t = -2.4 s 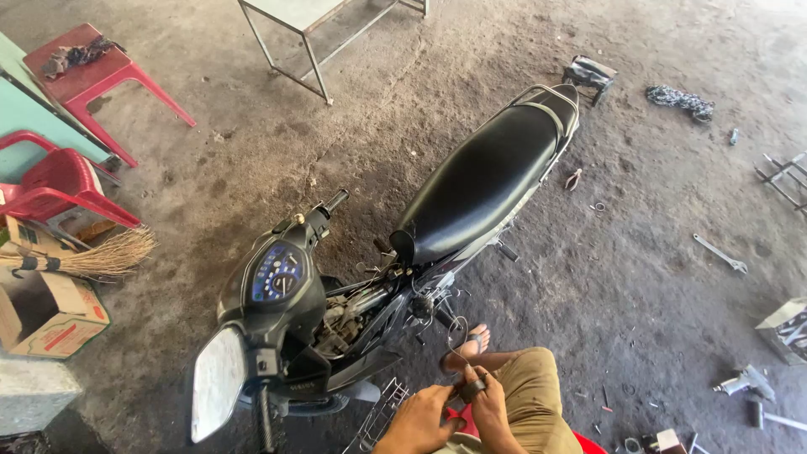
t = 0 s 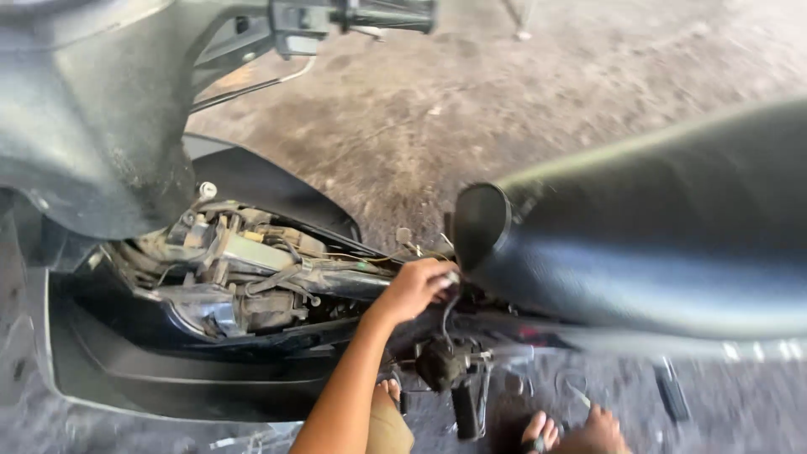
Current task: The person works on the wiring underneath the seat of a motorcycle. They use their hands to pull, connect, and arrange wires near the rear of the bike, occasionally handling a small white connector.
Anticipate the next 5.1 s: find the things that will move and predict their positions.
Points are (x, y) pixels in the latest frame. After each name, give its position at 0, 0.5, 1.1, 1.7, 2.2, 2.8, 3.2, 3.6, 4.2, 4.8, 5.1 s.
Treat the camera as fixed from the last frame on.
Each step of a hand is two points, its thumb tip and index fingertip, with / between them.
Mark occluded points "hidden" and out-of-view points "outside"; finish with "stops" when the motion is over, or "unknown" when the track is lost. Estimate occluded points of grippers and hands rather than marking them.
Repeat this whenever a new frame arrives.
wire bundle with small white connector: (450, 279) (448, 269) (458, 283) (451, 297) (449, 301) (447, 303) (446, 301) (448, 301) (442, 302) (432, 299) (429, 295)
left hand: (448, 281)/(457, 270) (445, 274)/(454, 263) (464, 287)/(458, 274) (463, 278)/(456, 262) (462, 278)/(456, 269) (456, 275)/(451, 258) (454, 268)/(451, 251) (472, 278)/(457, 257) (454, 275)/(452, 262) (448, 277)/(442, 269) (444, 275)/(439, 265)
right hand: (591, 441)/(589, 432) (541, 380)/(537, 353) (449, 307)/(452, 298) (458, 299)/(462, 287) (461, 304)/(464, 289) (459, 307)/(464, 294) (461, 306)/(465, 293) (453, 310)/(459, 294) (452, 321)/(469, 289) (445, 314)/(459, 296) (438, 310)/(464, 289)

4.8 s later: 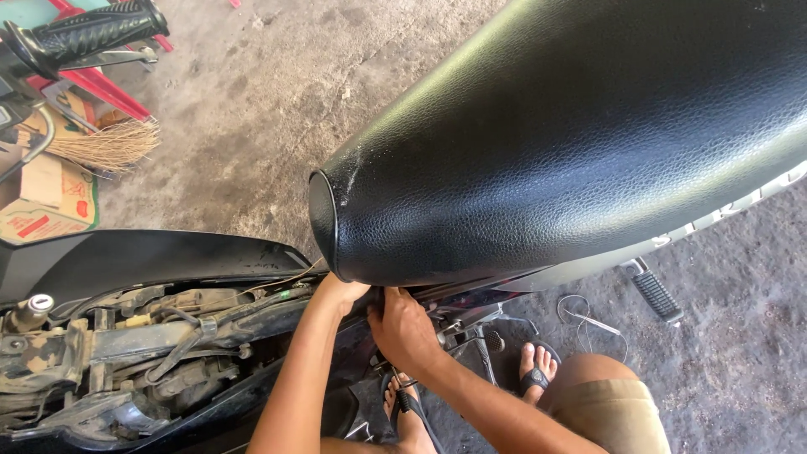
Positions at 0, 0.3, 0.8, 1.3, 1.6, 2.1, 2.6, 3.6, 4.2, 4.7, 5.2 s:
wire bundle with small white connector: (376, 294) (373, 291) (380, 275) (383, 259) (383, 256) (388, 251) (384, 257) (394, 249) (384, 254) (378, 278) (391, 284)
left hand: (385, 266)/(382, 259) (381, 265)/(378, 256) (385, 243)/(388, 233) (391, 248)/(395, 253) (392, 252)/(392, 253) (381, 261)/(389, 248) (380, 269)/(388, 256) (383, 268)/(387, 254) (378, 257)/(384, 249) (383, 249)/(377, 229) (385, 253)/(378, 241)
right hand: (375, 309)/(386, 284) (367, 308)/(390, 275) (405, 285)/(398, 272) (393, 272)/(383, 259) (395, 268)/(390, 265) (391, 252)/(407, 242) (385, 275)/(384, 250) (420, 256)/(414, 235) (379, 317)/(369, 298) (372, 300)/(385, 283) (379, 291)/(398, 278)

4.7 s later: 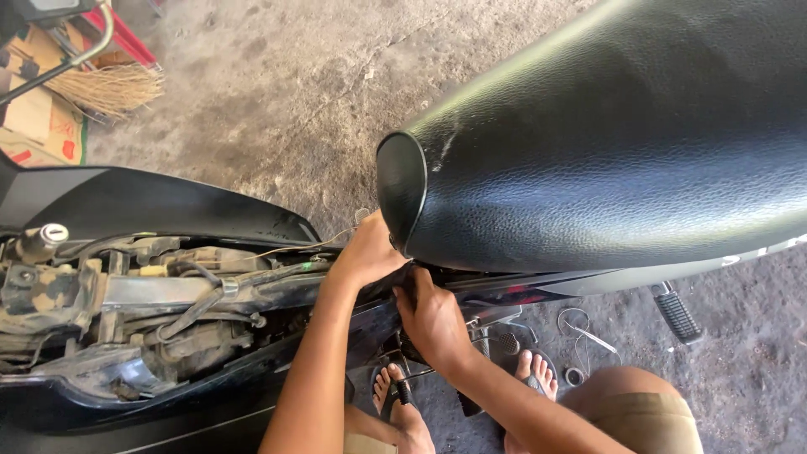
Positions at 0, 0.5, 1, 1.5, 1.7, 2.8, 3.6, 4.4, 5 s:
left hand: (421, 237)/(414, 216) (414, 242)/(407, 228) (406, 243)/(393, 215) (396, 248)/(386, 220) (399, 258)/(389, 233) (387, 261)/(380, 252) (413, 245)/(409, 241) (409, 250)/(412, 232) (412, 252)/(417, 226)
right hand: (398, 289)/(414, 273) (408, 281)/(428, 270) (414, 266)/(412, 269) (407, 257)/(401, 273) (405, 264)/(399, 277) (409, 272)/(405, 275) (408, 262)/(420, 251) (420, 242)/(411, 260) (435, 246)/(426, 265)

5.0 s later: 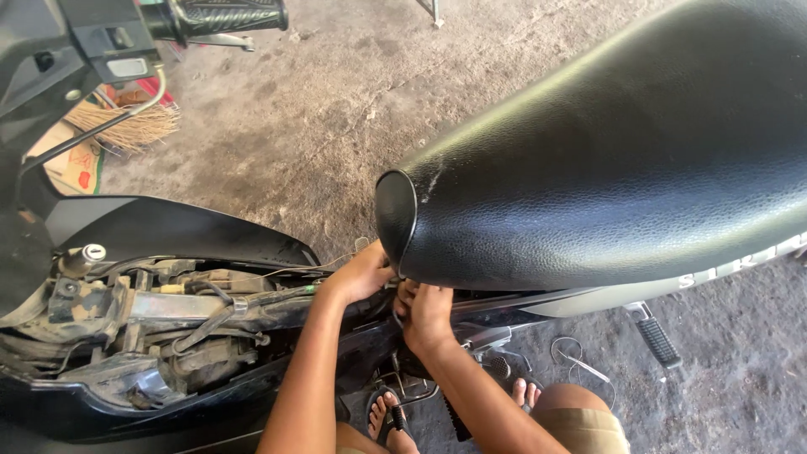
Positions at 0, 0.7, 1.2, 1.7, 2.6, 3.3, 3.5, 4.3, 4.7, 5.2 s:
left hand: (406, 267)/(411, 243) (409, 258)/(403, 250) (408, 253)/(401, 248) (401, 258)/(394, 249) (410, 269)/(399, 258) (417, 254)/(414, 251) (411, 252)/(412, 258) (411, 254)/(406, 253) (414, 280)/(406, 254) (411, 283)/(406, 262)
right hand: (426, 261)/(419, 278) (414, 272)/(419, 265) (409, 280)/(411, 284) (400, 294)/(404, 292) (396, 298)/(394, 284) (411, 280)/(417, 267) (415, 278)/(415, 271) (411, 272)/(413, 261) stops

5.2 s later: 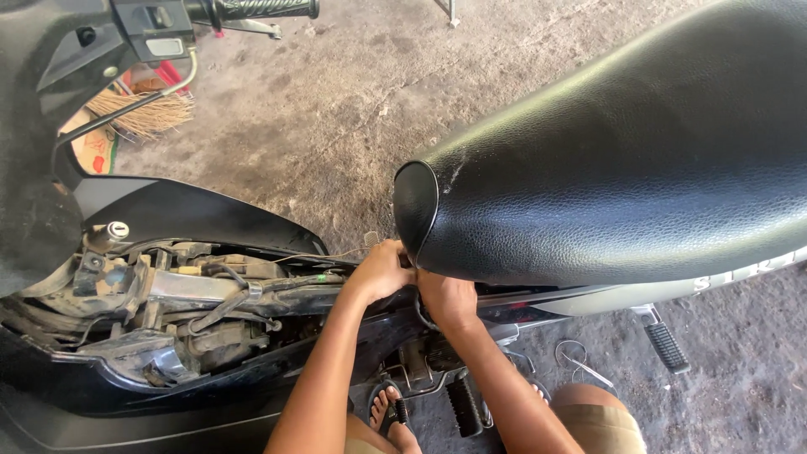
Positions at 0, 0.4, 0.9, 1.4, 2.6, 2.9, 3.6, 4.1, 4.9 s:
wire bundle with small white connector: (411, 265) (410, 263) (406, 272) (422, 281) (426, 288) (425, 290) (424, 264) (423, 261) (418, 254)
left hand: (420, 279)/(415, 259) (417, 271)/(414, 256) (391, 226)/(392, 228) (431, 297)/(432, 274) (420, 276)/(418, 253) (419, 269)/(416, 254) (415, 268)/(421, 256) (415, 266)/(421, 255) (409, 259)/(419, 250)
right hand: (422, 266)/(422, 262) (424, 260)/(424, 261) (414, 279)/(431, 258) (441, 295)/(439, 288) (434, 313)/(440, 300) (424, 303)/(427, 280) (441, 279)/(448, 269) (424, 261)/(434, 255) (423, 258)/(436, 253)

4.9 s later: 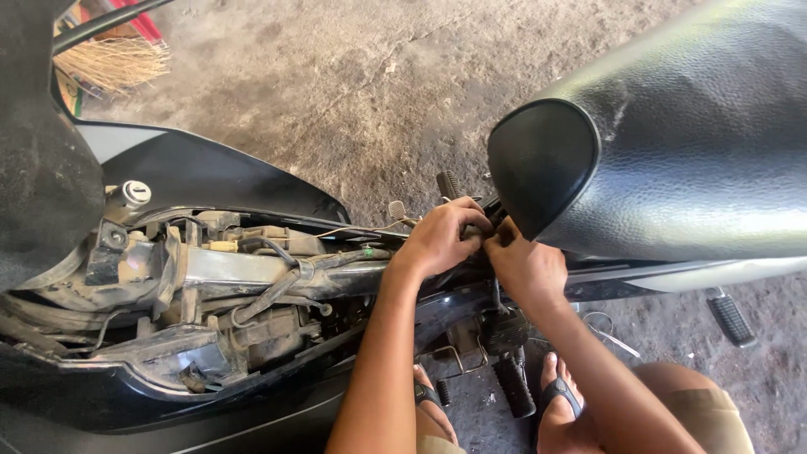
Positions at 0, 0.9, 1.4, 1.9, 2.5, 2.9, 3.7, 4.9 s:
left hand: (477, 240)/(488, 229) (479, 239)/(489, 227) (480, 244)/(488, 230) (479, 237)/(487, 228) (478, 234)/(488, 226) (473, 237)/(475, 223) (427, 239)/(418, 226) (509, 303)/(501, 309)
right hand: (490, 239)/(501, 233) (492, 237)/(504, 230) (492, 242)/(501, 230) (492, 236)/(503, 233) (488, 236)/(507, 231) (546, 306)/(545, 288) (510, 356)/(514, 331) (510, 361)/(505, 333)

